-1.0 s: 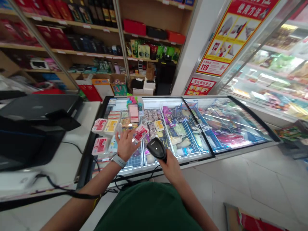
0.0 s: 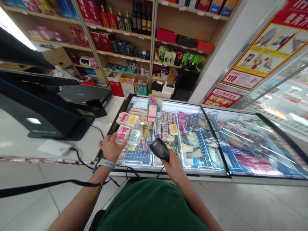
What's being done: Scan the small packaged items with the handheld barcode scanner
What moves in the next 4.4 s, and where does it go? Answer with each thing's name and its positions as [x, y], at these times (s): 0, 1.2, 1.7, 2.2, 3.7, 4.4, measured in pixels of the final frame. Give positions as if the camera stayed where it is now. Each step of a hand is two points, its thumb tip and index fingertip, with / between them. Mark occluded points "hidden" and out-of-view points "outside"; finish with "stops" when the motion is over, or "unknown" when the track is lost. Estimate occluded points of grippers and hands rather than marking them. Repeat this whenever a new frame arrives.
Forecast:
black handheld barcode scanner: [159, 150] [173, 150] [187, 159] [187, 158] [161, 152] [161, 152]
clear pack with yellow label: [174, 129] [174, 129] [175, 128] [174, 129] [135, 134] [135, 134]
left hand: [125, 140]/[118, 133] [157, 130]/[153, 122] [178, 130]/[174, 127] [176, 131]/[173, 128] [136, 140]/[129, 131] [138, 138]/[131, 129]
right hand: [164, 158]/[163, 153] [176, 160]/[177, 156] [188, 168]/[189, 165] [189, 168]/[189, 164] [166, 162]/[166, 157] [166, 162]/[166, 157]

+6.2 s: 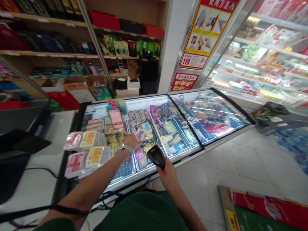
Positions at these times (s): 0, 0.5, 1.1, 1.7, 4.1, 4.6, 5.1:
black handheld barcode scanner: [156, 157] [137, 164] [128, 168] [129, 166] [163, 161] [154, 158] [122, 169]
clear pack with purple label: hidden [112, 151] [103, 157] [78, 148] [81, 145] stops
clear pack with blue label: [147, 128] [147, 128] [147, 128] [147, 128] [146, 128] [137, 135] [94, 153]
right hand: [160, 166]/[160, 162] [144, 171]/[143, 167] [137, 175]/[135, 171] [137, 173]/[136, 168] [166, 170]/[166, 165] [157, 167]/[157, 163] [131, 177]/[130, 172]

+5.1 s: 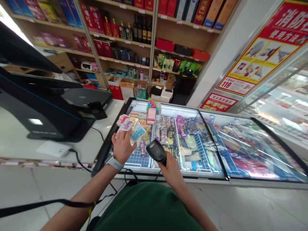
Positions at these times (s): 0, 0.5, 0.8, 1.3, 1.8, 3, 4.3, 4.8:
black handheld barcode scanner: [156, 151] [147, 154] [147, 154] [151, 154] [161, 152] [179, 152] [104, 161] [77, 173]
clear pack with blue label: [138, 133] [129, 137] [130, 137] [127, 125] stops
left hand: [135, 141]/[132, 131] [126, 145]/[122, 134] [127, 144]/[122, 134] [128, 134]/[120, 127] [147, 126]/[146, 119] [168, 130]/[167, 130] [109, 177]/[112, 171] [87, 188]/[88, 183]
right hand: [161, 160]/[161, 157] [153, 162]/[152, 158] [154, 163]/[152, 158] [156, 162]/[155, 158] [166, 162]/[165, 158] [178, 158]/[179, 156] unknown

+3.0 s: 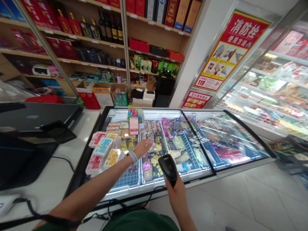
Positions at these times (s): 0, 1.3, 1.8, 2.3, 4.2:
black handheld barcode scanner: [168, 168] outside outside outside [52, 207]
left hand: [153, 143]/[152, 141] outside outside outside [56, 225]/[63, 216]

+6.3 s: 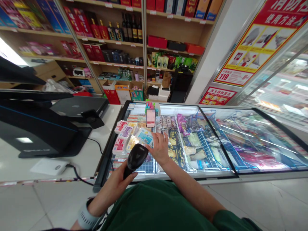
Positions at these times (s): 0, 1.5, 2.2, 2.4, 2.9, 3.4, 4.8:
black handheld barcode scanner: [136, 158] [144, 148] [127, 154] [124, 154] [116, 159] [121, 155] [148, 148]
clear pack with yellow label: [132, 143] [132, 143] [132, 143] [132, 143] [134, 143] [141, 140] [160, 137]
clear pack with blue label: [145, 137] [161, 129] [173, 131] stops
left hand: [136, 171]/[136, 164] [144, 160]/[143, 155] [129, 166]/[129, 162] [127, 166]/[127, 163] [118, 171]/[119, 166] [122, 168]/[122, 161] [142, 160]/[144, 150]
right hand: [147, 144]/[152, 133] [161, 135]/[167, 128] [170, 134]/[177, 131] [155, 136]/[158, 132] [131, 151]/[141, 142] [145, 143]/[146, 144] [166, 142]/[165, 140]

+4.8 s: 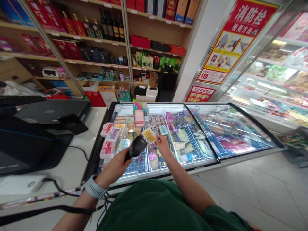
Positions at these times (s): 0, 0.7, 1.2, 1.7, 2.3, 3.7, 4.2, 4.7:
black handheld barcode scanner: [137, 147] [141, 148] [136, 152] [131, 155] [113, 163] [143, 149] [132, 154] [130, 154]
clear pack with yellow label: [149, 135] [148, 136] [164, 131] stops
clear pack with blue label: [124, 145] [124, 145] [124, 145] [124, 145] [122, 144] [152, 136] [156, 133] [156, 133]
left hand: [132, 158]/[134, 149] [135, 159]/[137, 151] [130, 163]/[132, 153] [122, 166]/[127, 155] [107, 177]/[108, 165] [136, 160]/[139, 151] [126, 165]/[128, 155] [122, 166]/[124, 156]
right hand: [155, 139]/[155, 137] [155, 140]/[154, 138] [167, 134]/[167, 134] [168, 130]/[167, 130] [122, 152]/[129, 153] [158, 141]/[157, 139] [159, 135]/[160, 136] [164, 134]/[165, 133]

